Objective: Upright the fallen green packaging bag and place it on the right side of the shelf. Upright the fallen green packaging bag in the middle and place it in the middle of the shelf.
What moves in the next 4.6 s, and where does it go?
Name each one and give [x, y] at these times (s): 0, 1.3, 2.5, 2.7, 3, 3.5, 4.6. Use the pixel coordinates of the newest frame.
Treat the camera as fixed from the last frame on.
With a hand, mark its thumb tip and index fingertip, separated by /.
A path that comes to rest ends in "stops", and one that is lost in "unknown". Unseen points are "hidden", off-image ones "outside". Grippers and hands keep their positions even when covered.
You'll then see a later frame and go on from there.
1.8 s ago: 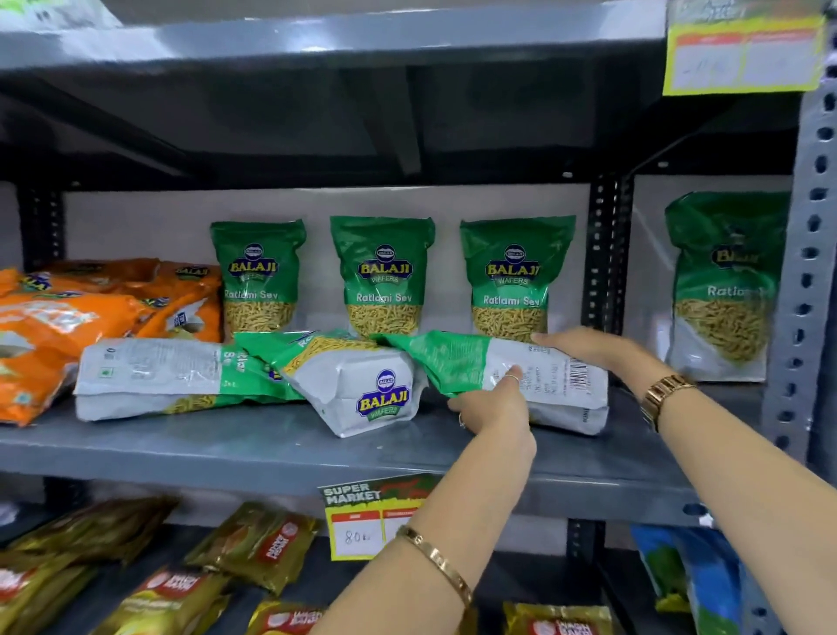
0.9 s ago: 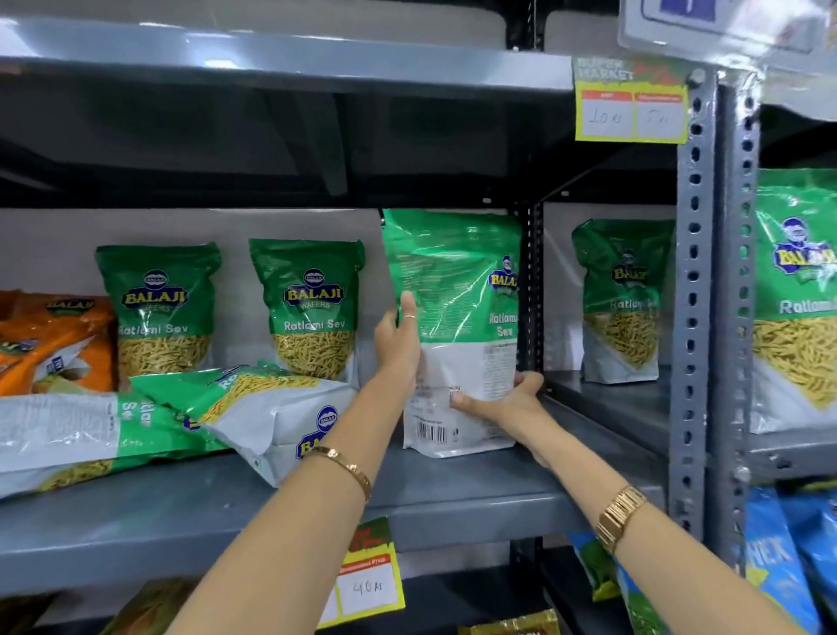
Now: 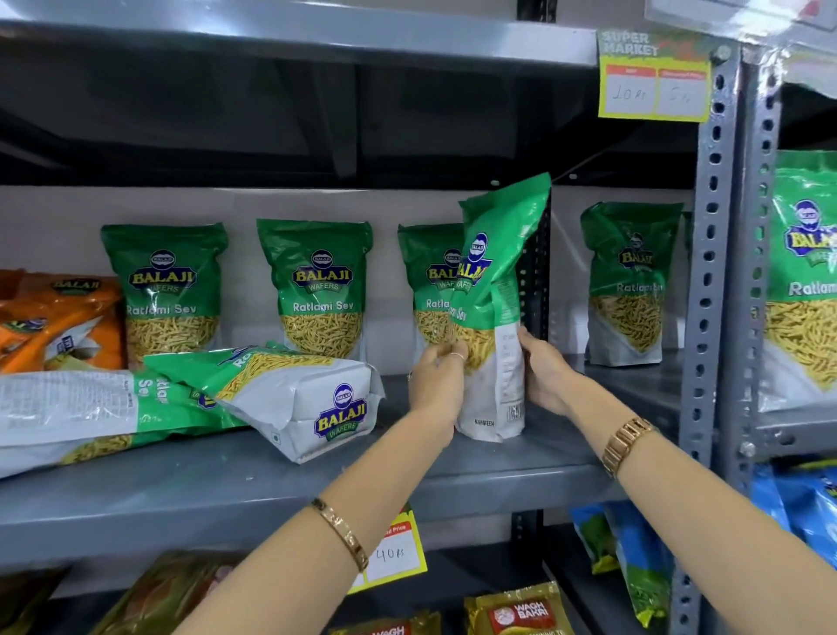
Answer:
green Balaji Ratlami Sev bag: [493, 312] [474, 308] [485, 314] stops
left hand: [458, 343]/[465, 354] [481, 352]/[432, 361] [490, 391]/[433, 341] [492, 391]/[435, 340] [491, 389]/[441, 345] [479, 351]/[420, 324] [266, 372]/[258, 386]
right hand: [517, 328]/[490, 341] [519, 371]/[505, 360] [560, 255]/[553, 259] [556, 248]/[553, 243] [564, 241]/[557, 239] [534, 258]/[540, 245] [308, 346]/[349, 368]

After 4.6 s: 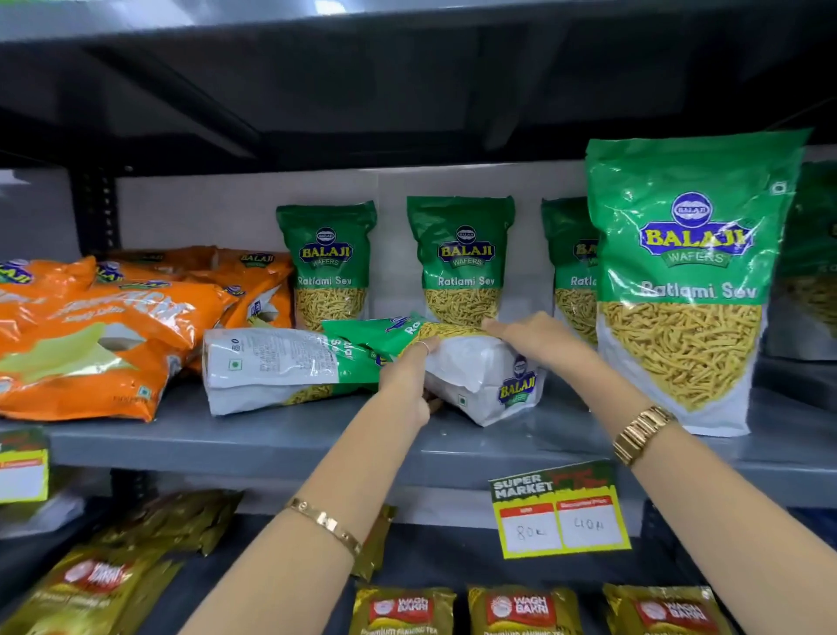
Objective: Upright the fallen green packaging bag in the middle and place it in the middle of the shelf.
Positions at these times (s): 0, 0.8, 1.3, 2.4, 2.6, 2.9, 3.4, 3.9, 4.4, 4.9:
green Balaji Ratlami Sev bag: [451, 364] [424, 301] [443, 297] [478, 284] [476, 286] [478, 286] [473, 282] [464, 280] stops
left hand: [442, 339]/[426, 353] [465, 274]/[426, 277] [479, 306]/[466, 263] [462, 314]/[390, 293] [458, 329]/[411, 335] [461, 302]/[447, 330] [425, 308]/[440, 334] [449, 321]/[423, 338] [423, 327]/[450, 372] [421, 341]/[420, 359]
right hand: [479, 317]/[507, 341] [480, 305]/[472, 325] [490, 298]/[469, 310] [522, 302]/[513, 295] [529, 298]/[494, 307] [504, 307]/[488, 312] [511, 301]/[503, 320] [503, 290]/[496, 307] [488, 294]/[488, 324] [490, 328]/[499, 341]

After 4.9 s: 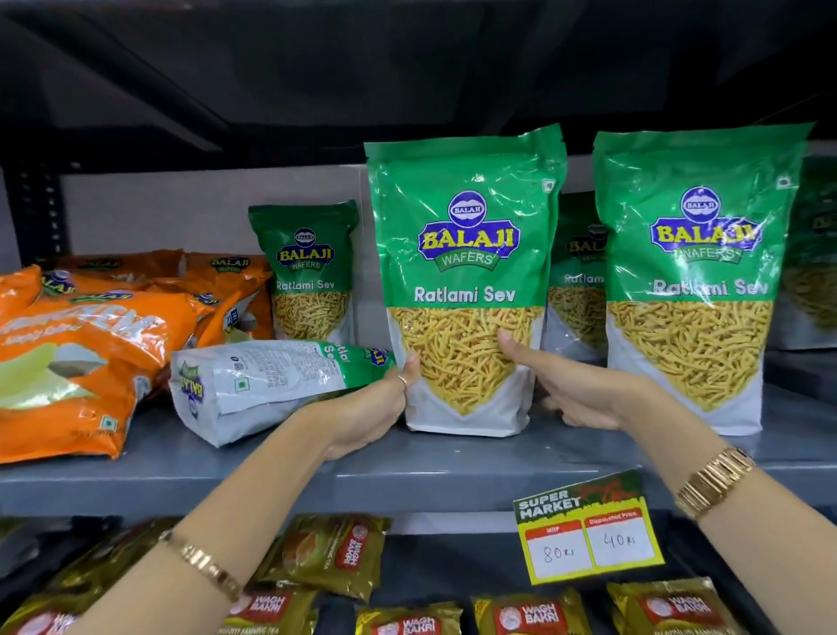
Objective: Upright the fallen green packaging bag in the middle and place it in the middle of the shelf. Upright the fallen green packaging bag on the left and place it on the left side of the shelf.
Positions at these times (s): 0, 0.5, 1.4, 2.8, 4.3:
green Balaji Ratlami Sev bag: [272, 384] [272, 384] [272, 384] [297, 303] [268, 291]
left hand: [426, 350]/[420, 367] [415, 361]/[425, 386] [310, 280]/[316, 276] [274, 404]/[265, 374] [206, 309]/[243, 332]
right hand: [503, 334]/[502, 345] [507, 337]/[511, 344] [513, 295]/[546, 292] [332, 377]/[325, 337] [323, 311]/[317, 339]

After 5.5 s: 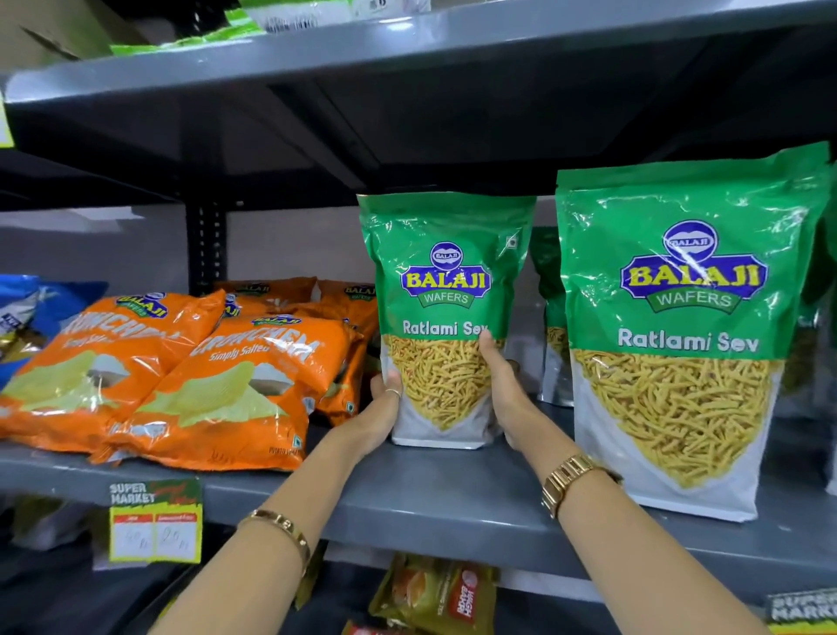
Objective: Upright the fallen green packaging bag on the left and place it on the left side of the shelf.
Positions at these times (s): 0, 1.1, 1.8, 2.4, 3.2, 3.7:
left hand: [393, 369]/[383, 368] [378, 395]/[377, 401] [431, 439]/[391, 367] [431, 435]/[392, 369] [431, 433]/[393, 371] [422, 412]/[358, 350]
right hand: [478, 317]/[476, 350] [472, 368]/[480, 381] [531, 243]/[521, 269] [500, 191]/[499, 155] [390, 160]/[393, 152] [500, 227]/[502, 193]

